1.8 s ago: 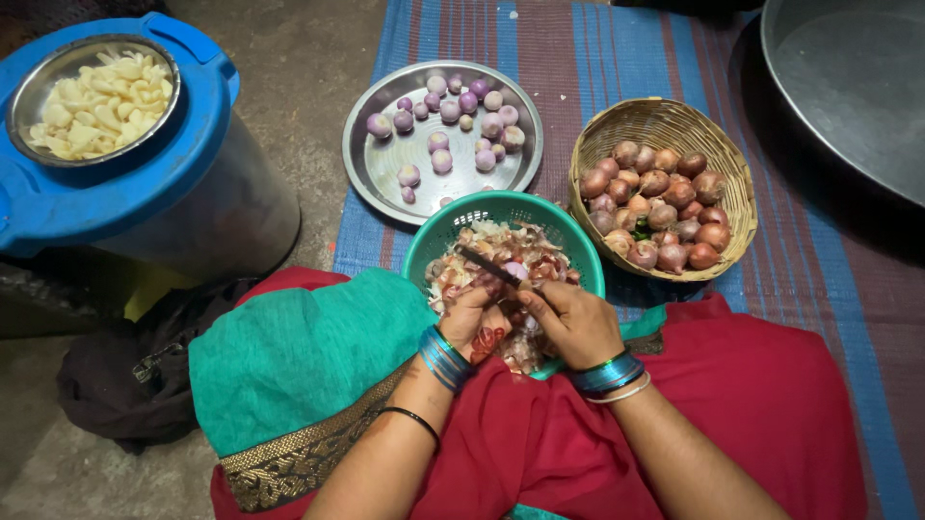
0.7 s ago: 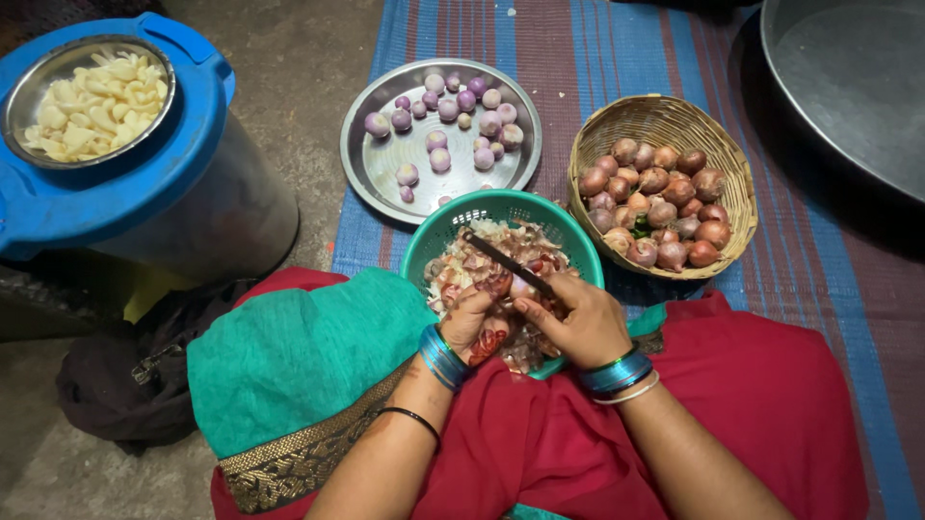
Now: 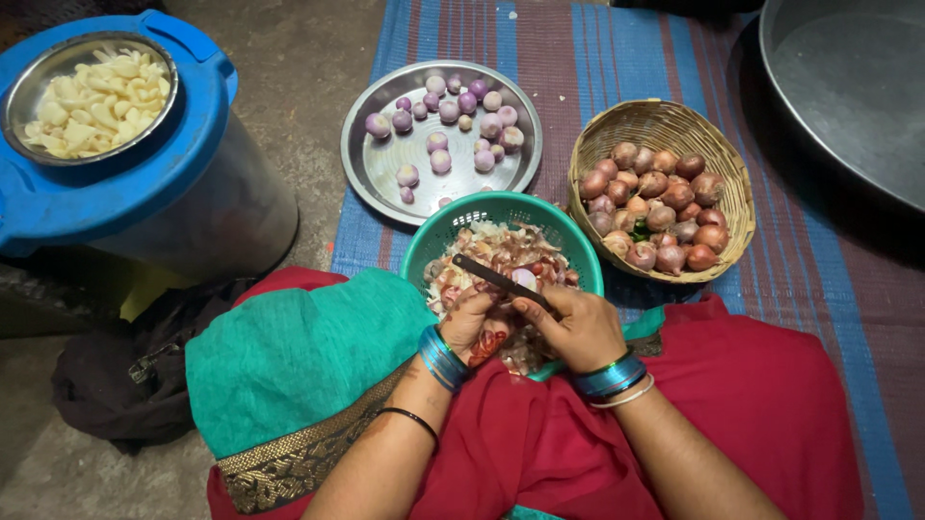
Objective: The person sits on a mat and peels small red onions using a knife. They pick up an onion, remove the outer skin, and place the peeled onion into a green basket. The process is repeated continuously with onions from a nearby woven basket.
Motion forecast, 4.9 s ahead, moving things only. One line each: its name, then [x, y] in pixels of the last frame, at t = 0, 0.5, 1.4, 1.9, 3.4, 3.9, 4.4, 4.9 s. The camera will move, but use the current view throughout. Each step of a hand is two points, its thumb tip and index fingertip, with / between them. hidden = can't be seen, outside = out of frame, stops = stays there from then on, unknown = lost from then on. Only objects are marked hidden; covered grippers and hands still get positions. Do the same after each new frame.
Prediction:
small knife with dark blade: [504, 283] [509, 280] [510, 270] [530, 259] [482, 312] [517, 270] [511, 276] [480, 315]
left hand: [502, 288]/[522, 278] [504, 288]/[525, 276] [496, 277]/[510, 269] [499, 280]/[517, 262] [492, 270]/[508, 273] [496, 280]/[520, 274] [498, 283]/[516, 276] [490, 277]/[500, 275]
right hand: [519, 303]/[536, 303] [520, 302]/[533, 297] [545, 285]/[550, 304] [530, 296]/[542, 276] [504, 321]/[534, 325] [522, 303]/[535, 295] [528, 300]/[519, 298] [505, 327]/[527, 329]

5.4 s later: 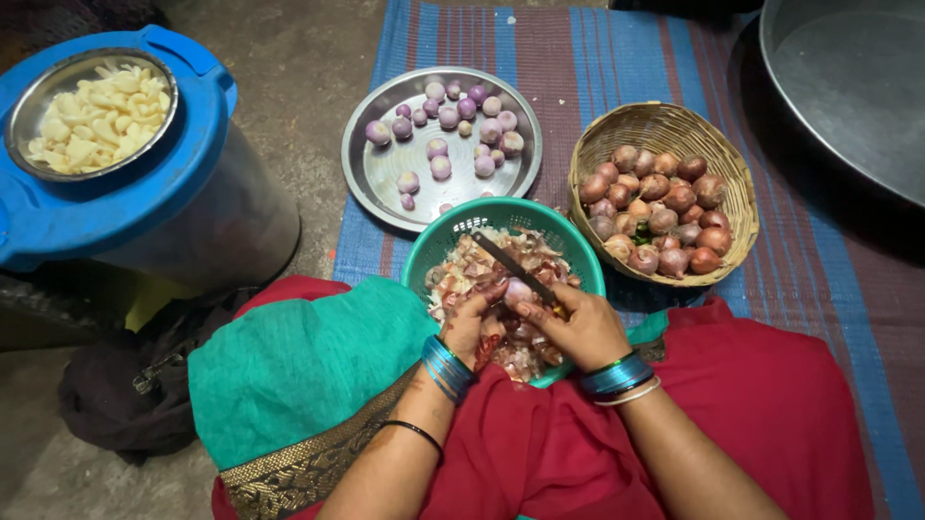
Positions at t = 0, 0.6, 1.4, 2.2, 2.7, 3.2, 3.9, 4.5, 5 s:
small knife with dark blade: [517, 270] [515, 278] [509, 282] [494, 281] [472, 342] [513, 270] [505, 277] [498, 293] [504, 303]
left hand: [497, 288]/[514, 275] [500, 293]/[511, 281] [500, 295]/[511, 289] [497, 294]/[506, 290] [483, 279]/[502, 283] [498, 287]/[517, 286] [499, 292]/[517, 291] [491, 298]/[508, 301] [499, 293]/[523, 296]
right hand: [520, 310]/[533, 297] [520, 310]/[529, 300] [517, 318]/[532, 309] [530, 304]/[539, 315] [510, 347]/[541, 354] [520, 317]/[539, 292] [522, 310]/[554, 312] [516, 311]/[547, 316] [523, 317]/[546, 318]

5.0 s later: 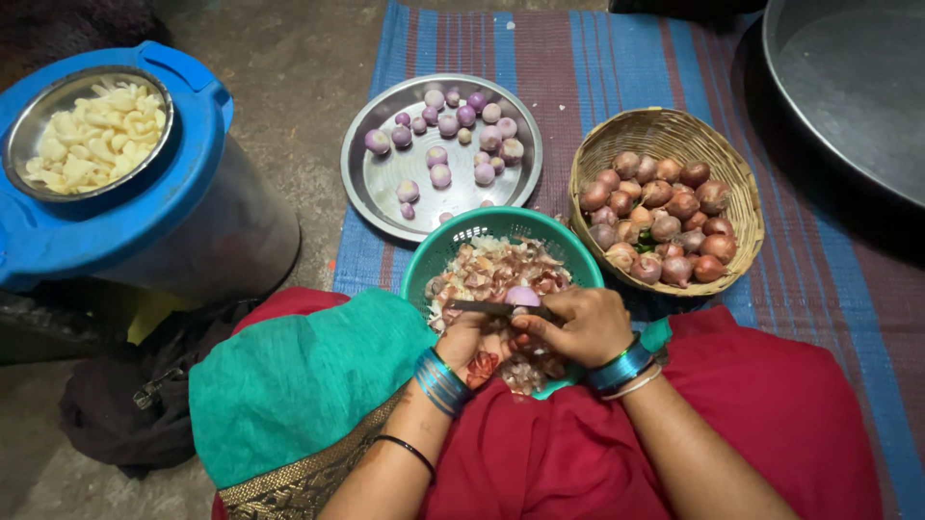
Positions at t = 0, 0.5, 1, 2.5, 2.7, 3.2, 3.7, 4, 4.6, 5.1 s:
small knife with dark blade: [500, 309] [519, 269] [491, 278] hidden [553, 228] [527, 253] [526, 257] [516, 257] [501, 260] [518, 267]
small purple onion: [522, 299] [464, 246] hidden [391, 179] stops
small pinkish-tan onion: hidden hidden hidden [591, 213] [526, 259] [522, 286] [523, 289] [516, 288] [508, 283] [495, 271]
left hand: [496, 297]/[520, 301] [468, 257]/[460, 235] [461, 149]/[431, 124] [576, 229]/[585, 198] [512, 270]/[524, 243] [516, 304]/[524, 268] [524, 313]/[521, 275] [524, 306]/[514, 268] [503, 286]/[503, 265] [486, 272]/[497, 252]
right hand: [519, 324]/[543, 323] [536, 296]/[554, 311] [534, 290]/[543, 305] [563, 277]/[559, 280] [564, 273]/[556, 281] [534, 293]/[554, 308] [537, 292]/[533, 308] [536, 290]/[526, 311] [525, 292]/[537, 310] [531, 292]/[543, 303]

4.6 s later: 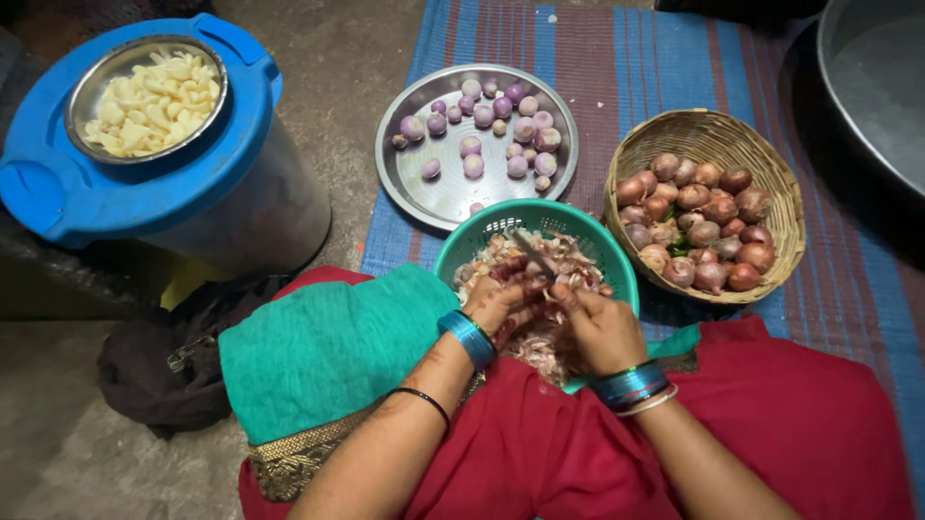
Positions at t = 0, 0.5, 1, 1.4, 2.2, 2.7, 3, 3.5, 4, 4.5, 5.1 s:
small knife with dark blade: [536, 257] [553, 265] [552, 263] [542, 254] [545, 272] [540, 256] [527, 255] [544, 260] [537, 263] [521, 274] [546, 259]
small pinkish-tan onion: [541, 280] [527, 267] [551, 289] [548, 289] [526, 276] [540, 285] [532, 284] [530, 275] [538, 288] [536, 273] [542, 282]
left hand: [536, 283]/[536, 262] [519, 268]/[531, 249] [534, 283]/[553, 269] [536, 285]/[549, 273] [511, 266]/[532, 264] [526, 277]/[548, 282] [519, 279]/[531, 281] [513, 267]/[534, 261] [522, 275]/[540, 277] [514, 284]/[524, 272] [520, 278]/[541, 273]
right hand: [560, 290]/[568, 310] [566, 291]/[574, 303] [565, 294]/[568, 286] [568, 289]/[559, 296] [558, 295]/[570, 309] [564, 286]/[566, 290] [555, 285]/[572, 309] [550, 295]/[565, 297] [550, 298]/[558, 299] [541, 298]/[563, 315] [546, 299]/[562, 280]

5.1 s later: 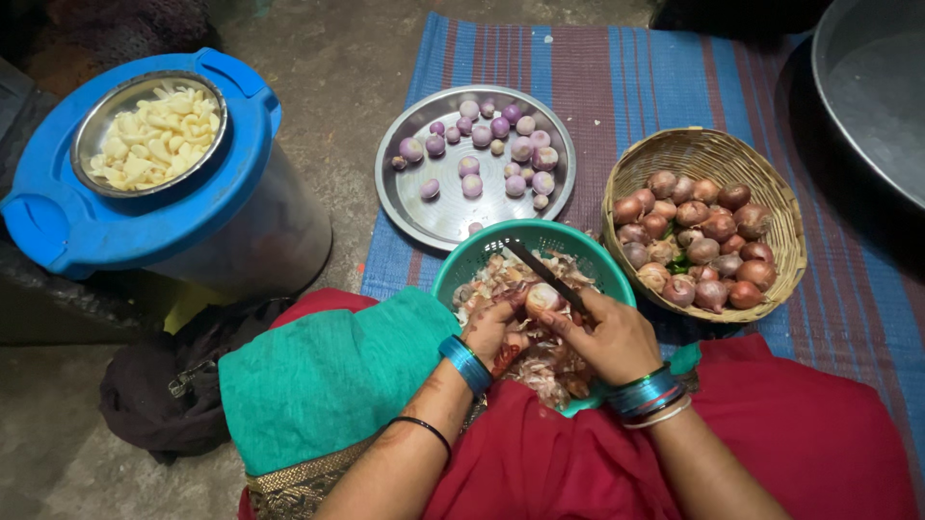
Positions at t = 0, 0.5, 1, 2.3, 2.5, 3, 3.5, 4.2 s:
small knife with dark blade: [546, 276] [541, 282] [534, 269] [543, 256] [542, 257] [532, 269] [504, 296] [552, 276]
right hand: [547, 317]/[563, 297] [546, 320]/[551, 316] [560, 304]/[566, 323] [560, 306]/[559, 308] [560, 305]/[562, 321] [561, 307]/[548, 326] [539, 328]/[541, 347] [553, 317]/[563, 304]

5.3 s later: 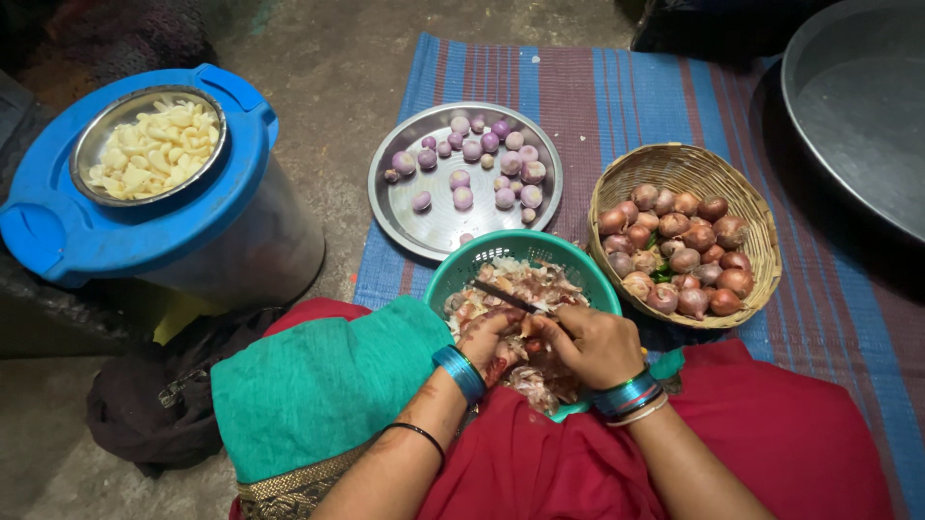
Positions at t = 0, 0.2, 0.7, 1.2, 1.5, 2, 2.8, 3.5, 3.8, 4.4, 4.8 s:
small knife with dark blade: [510, 299] [482, 339] [524, 292] [518, 287] [476, 346] [522, 291] [520, 290] [514, 288] [516, 284] [511, 282] [528, 275]
small pinkish-tan onion: [532, 312] [521, 304] [528, 313] [522, 308] [512, 290] [526, 309] [530, 310] [524, 312] [523, 307] [500, 291] [500, 276]
left hand: [513, 313]/[527, 321] [499, 300]/[516, 303] [516, 304]/[527, 303] [511, 300]/[521, 306] [493, 288]/[508, 287] [506, 297]/[525, 298] [514, 301]/[530, 305] [512, 303]/[527, 305] [510, 298]/[526, 302] [494, 291]/[497, 284] [484, 284]/[490, 266]
right hand: [538, 324]/[560, 333] [520, 351]/[545, 354] [539, 321]/[550, 321] [536, 311]/[559, 327] [509, 355]/[533, 357] [536, 319]/[557, 321] [541, 319]/[556, 327] [540, 317]/[557, 333] [541, 310]/[559, 332] [531, 307]/[555, 328] [541, 305]/[561, 315]

